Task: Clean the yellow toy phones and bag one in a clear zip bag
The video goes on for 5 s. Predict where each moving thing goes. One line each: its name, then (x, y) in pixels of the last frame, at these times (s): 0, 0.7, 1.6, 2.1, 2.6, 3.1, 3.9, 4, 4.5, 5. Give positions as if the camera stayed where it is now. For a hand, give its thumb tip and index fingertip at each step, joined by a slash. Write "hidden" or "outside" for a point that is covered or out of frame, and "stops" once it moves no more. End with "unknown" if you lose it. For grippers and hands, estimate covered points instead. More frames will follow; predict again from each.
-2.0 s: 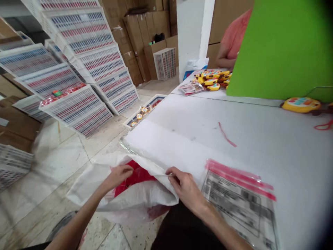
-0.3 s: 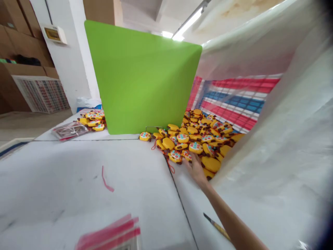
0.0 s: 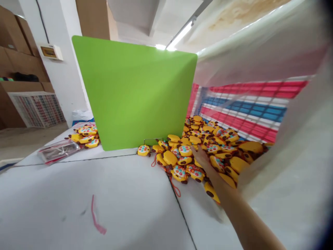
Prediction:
yellow toy phone: (170, 158) (170, 158) (109, 210) outside outside (87, 218) (84, 213) (83, 214) (78, 214) (72, 215)
wooden-handled craft knife: hidden hidden hidden outside outside (120, 239) (117, 234) (118, 235) (115, 234) (110, 233)
right hand: (191, 147)/(197, 146) (183, 151)/(187, 152) (215, 234)/(211, 228) outside outside (112, 224)/(111, 238) (111, 221)/(109, 235) (111, 220)/(110, 234) (108, 219)/(106, 235) (103, 218)/(99, 236)

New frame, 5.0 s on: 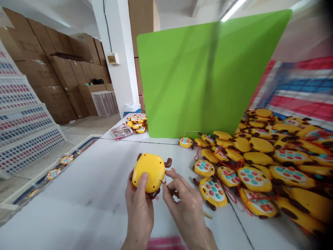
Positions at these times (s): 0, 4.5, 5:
yellow toy phone: (149, 173) (132, 249) (149, 218)
wooden-handled craft knife: (179, 197) outside outside
right hand: (169, 185)/(168, 196) (155, 225)/(150, 220) (175, 221)/(175, 204)

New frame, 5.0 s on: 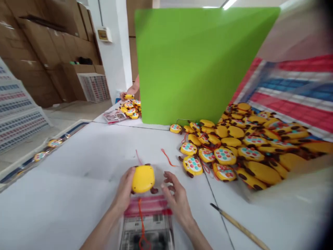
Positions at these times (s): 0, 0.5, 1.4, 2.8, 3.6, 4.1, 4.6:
yellow toy phone: (143, 179) (108, 153) stops
yellow toy phone: (193, 165) (190, 163) (163, 181) (152, 180) (137, 174) (162, 185) (154, 183)
wooden-handled craft knife: (238, 226) (238, 226) (238, 226) (238, 226) (238, 226) (238, 226) (209, 202)
left hand: (136, 168)/(139, 169) (115, 156)/(110, 150) (154, 179)/(150, 170) (150, 180)/(152, 177) (140, 179)/(143, 185) (156, 183)/(161, 182) (147, 177)/(152, 177)
right hand: (163, 182)/(164, 172) (188, 171)/(195, 157) (167, 178)/(169, 177) (169, 180)/(161, 180) (163, 182)/(162, 177) (177, 189)/(174, 184) (206, 203)/(205, 196)

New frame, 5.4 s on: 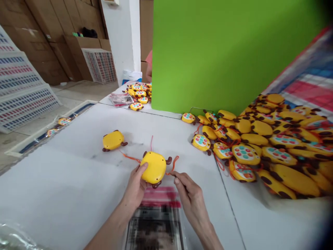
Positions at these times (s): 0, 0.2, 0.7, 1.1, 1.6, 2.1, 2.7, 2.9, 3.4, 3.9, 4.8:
yellow toy phone: (153, 167) (156, 169) (160, 172) (161, 175) (161, 174) (160, 174) (161, 173) (161, 174) (161, 174) (165, 176) (154, 168)
wooden-handled craft knife: (180, 180) (181, 185) (185, 189) (189, 191) (187, 193) (186, 194) (186, 195) (186, 195) (186, 195) (181, 196) (200, 179)
left hand: (150, 163)/(151, 161) (151, 162)/(153, 162) (155, 165)/(156, 165) (156, 168)/(157, 164) (156, 168)/(158, 164) (153, 171)/(152, 165) (154, 170)/(152, 165) (154, 171)/(151, 165) (154, 171)/(154, 165) (157, 173)/(159, 170) (141, 163)/(146, 163)
right hand: (177, 180)/(170, 174) (174, 182)/(170, 176) (176, 183)/(172, 182) (176, 183)/(172, 185) (175, 184)/(173, 187) (175, 185)/(172, 188) (175, 186)/(173, 190) (176, 185)/(174, 190) (175, 185)/(173, 191) (172, 188)/(169, 189) (192, 174)/(194, 172)

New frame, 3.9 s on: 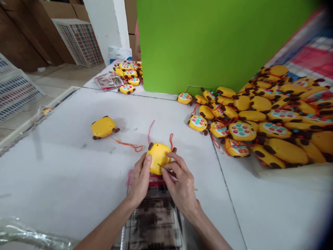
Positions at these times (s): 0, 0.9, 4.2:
yellow toy phone: (159, 158) (146, 152) (179, 213)
wooden-handled craft knife: (175, 176) (191, 158) (205, 167)
left hand: (149, 156)/(153, 153) (131, 149)/(139, 148) (172, 192)/(178, 182)
right hand: (165, 169)/(162, 171) (187, 154)/(188, 151) outside

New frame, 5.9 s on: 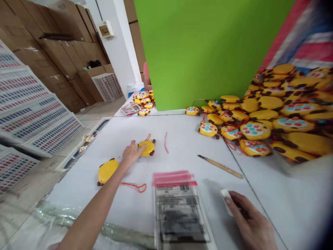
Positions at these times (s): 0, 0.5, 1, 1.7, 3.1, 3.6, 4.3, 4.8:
yellow toy phone: (146, 148) (162, 162) (171, 185) (173, 201) (132, 167) (141, 167) (156, 176) (163, 181)
small white cleaning sponge: (227, 200) (199, 179) (183, 179) (191, 182) hidden hidden hidden hidden
left hand: (145, 146)/(137, 142) (160, 156)/(158, 153) (170, 179)/(166, 175) (163, 191)/(159, 180) (129, 161)/(127, 161) (133, 158)/(135, 157) (151, 182)/(151, 163) (159, 189)/(160, 165)
right hand: (225, 198)/(227, 194) (202, 182)/(201, 188) (185, 179)/(186, 187) (192, 183)/(193, 192) unknown

